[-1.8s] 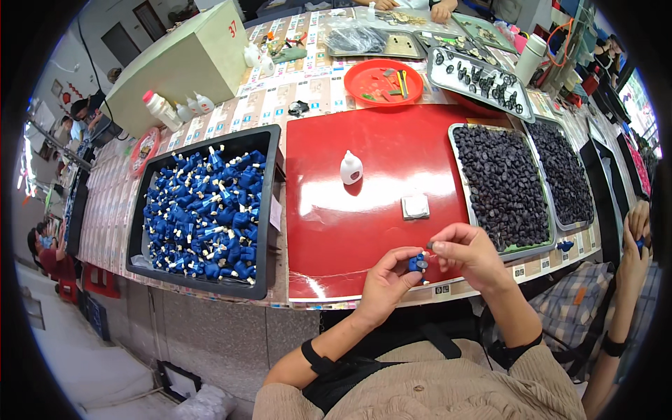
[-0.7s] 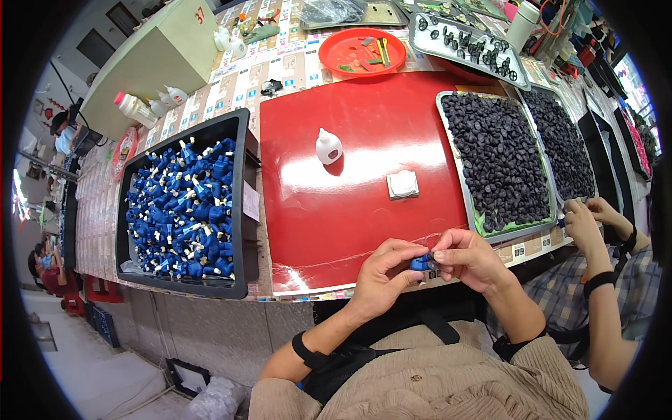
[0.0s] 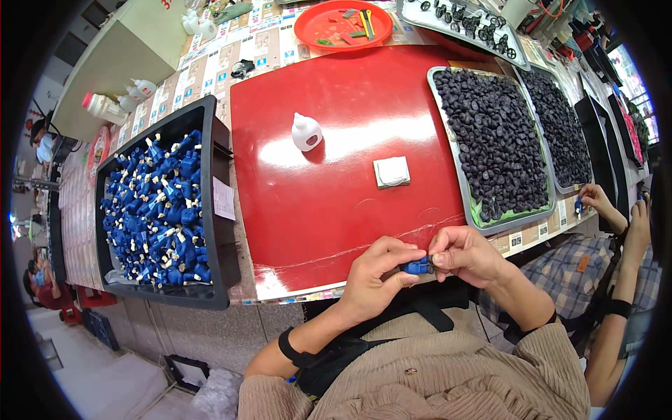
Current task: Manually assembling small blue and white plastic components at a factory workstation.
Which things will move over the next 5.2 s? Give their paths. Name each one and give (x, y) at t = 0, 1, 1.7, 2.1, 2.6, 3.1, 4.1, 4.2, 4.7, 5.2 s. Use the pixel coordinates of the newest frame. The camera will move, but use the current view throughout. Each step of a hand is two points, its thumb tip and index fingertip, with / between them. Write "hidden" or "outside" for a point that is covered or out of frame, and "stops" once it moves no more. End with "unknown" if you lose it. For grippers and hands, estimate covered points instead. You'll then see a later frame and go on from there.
blue and white toy figure body: (417, 267) (417, 271) (420, 273) (425, 283) (418, 279) (431, 284) (497, 276) (505, 275) (560, 263) (567, 214)
small dark plastic piece: (429, 260) (430, 268) (426, 264) (426, 266) (422, 267) (423, 259) (465, 238) (471, 239) hidden hidden
left hand: (414, 278)/(422, 253) (417, 285)/(424, 259) (412, 281)/(422, 255) (411, 282)/(418, 261) (409, 284)/(418, 263) (412, 280)/(415, 254) (441, 242)/(460, 239) (449, 245)/(465, 241) (482, 264)/(484, 256) (401, 257)/(407, 246)
right hand: (436, 255)/(438, 254) (431, 266)/(437, 264) (426, 263)/(432, 260) (432, 267)/(427, 258) (425, 265)/(427, 265) (434, 253)/(425, 250) (477, 276)/(477, 256) (476, 284)/(481, 259) (521, 260)/(528, 249) (565, 220)/(565, 214)

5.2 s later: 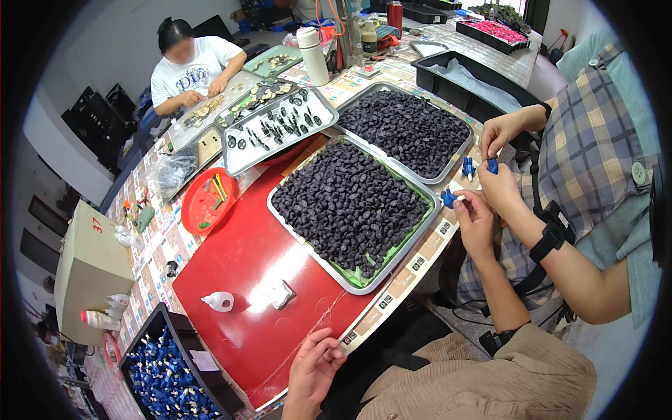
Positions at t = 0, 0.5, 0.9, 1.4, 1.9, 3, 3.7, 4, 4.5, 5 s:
blue and white toy figure body: (448, 198) (460, 189) (455, 187) hidden hidden (463, 170) stops
blue and white toy figure body: hidden hidden hidden hidden hidden (312, 344) (329, 339) (328, 336) (326, 335) (304, 327)
small dark plastic piece: hidden hidden hidden hidden hidden hidden hidden hidden (355, 263) (326, 297)
left hand: (323, 343)/(328, 332) (291, 353)/(295, 339) (288, 355)/(294, 341) (245, 387)/(240, 374) (209, 397)/(192, 387) (301, 354)/(308, 333) (327, 340)/(332, 325) (329, 338)/(330, 322) (323, 337)/(324, 320) (307, 333)/(300, 315)
right hand: (456, 201)/(454, 195) (467, 196)/(466, 186) (468, 192)/(465, 184) (487, 198)/(496, 186) (469, 217)/(474, 203) (342, 340)/(322, 322) (370, 260)/(361, 253) (359, 267)/(349, 258) (359, 265)/(351, 258) (328, 300)/(325, 291)

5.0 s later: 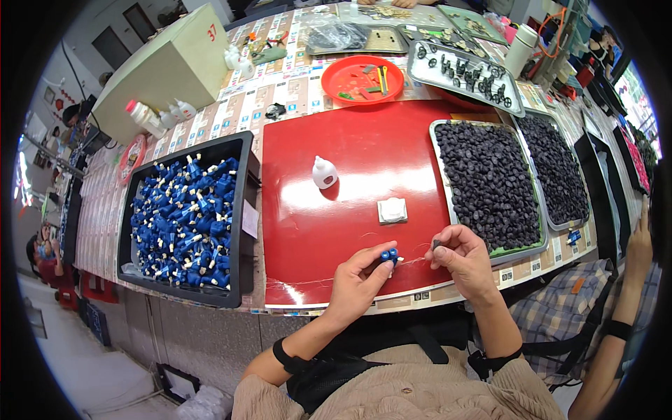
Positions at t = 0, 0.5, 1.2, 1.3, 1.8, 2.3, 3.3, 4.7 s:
blue and white toy figure body: (390, 256) (389, 256) (397, 257) (398, 259) (402, 267) (401, 264) (401, 262) (395, 260)
small dark plastic piece: (436, 245) (425, 246) (405, 257) (406, 259) (414, 266) (426, 238) (402, 203) (406, 258)
left hand: (389, 263)/(393, 242) (390, 265)/(394, 243) (392, 269)/(398, 244) (394, 269)/(399, 245) (400, 276)/(406, 254) (400, 275)/(405, 251) (402, 271)/(405, 250) (396, 271)/(397, 247)
right hand: (437, 249)/(438, 239) (431, 245)/(425, 238) (411, 259)/(405, 252) (411, 262)/(407, 254) (419, 267)/(416, 262) (429, 239)/(425, 234) (406, 201)/(408, 204) (414, 257)/(414, 257)

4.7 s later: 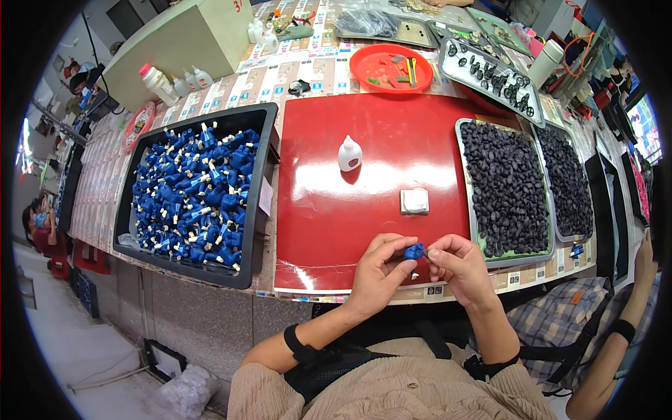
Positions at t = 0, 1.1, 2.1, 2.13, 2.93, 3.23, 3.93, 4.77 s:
blue and white toy figure body: (414, 252) (419, 269) (420, 273) (421, 273) (405, 265) (404, 262) (388, 261) (401, 262)
small dark plastic piece: (425, 251) (429, 265) (432, 271) (433, 271) (405, 257) (402, 251) (383, 247) (398, 246)
left hand: (413, 263)/(416, 239) (418, 277)/(423, 256) (416, 280)/(424, 261) (418, 281)/(426, 261) (405, 267)/(411, 252) (399, 260)/(406, 246) (386, 253)/(392, 242) (394, 257)/(403, 243)
right hand: (433, 251)/(432, 250) (434, 269)/(436, 271) (436, 276)/(437, 272) (437, 277)/(438, 273) (521, 241)/(523, 235) (559, 232)/(561, 224) (484, 302)/(482, 294) (399, 333)/(390, 326)

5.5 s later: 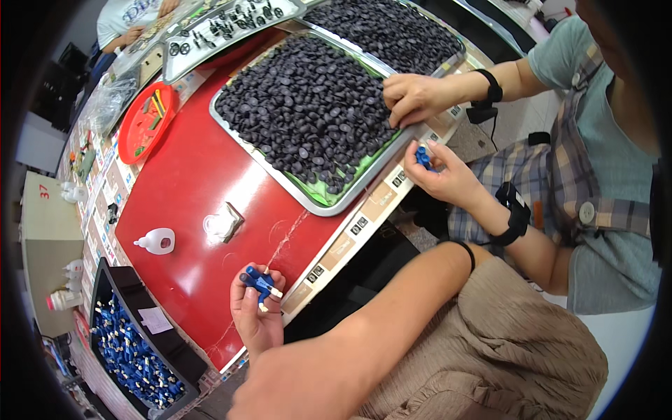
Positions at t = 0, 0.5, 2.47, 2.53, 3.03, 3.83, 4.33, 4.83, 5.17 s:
right hand: (317, 367)/(297, 374) (333, 328)/(316, 332) (338, 346)/(333, 350) stops

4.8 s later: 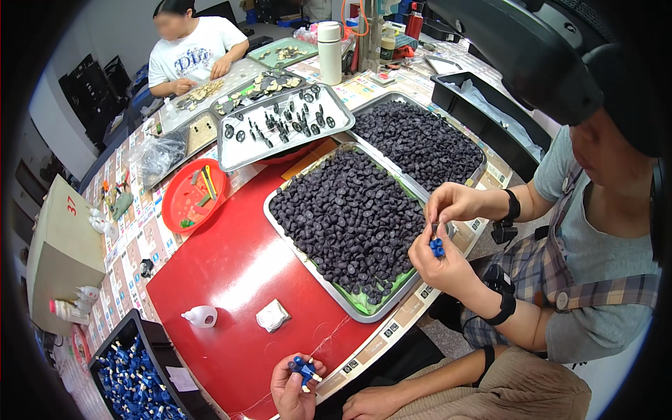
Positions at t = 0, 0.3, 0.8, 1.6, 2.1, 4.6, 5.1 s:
blue and white toy figure body: (305, 370) (305, 370) (304, 370) (304, 370) (304, 370) hidden (324, 363)
small dark plastic piece: (293, 365) (292, 365) (292, 366) (292, 366) (292, 365) hidden (318, 366)

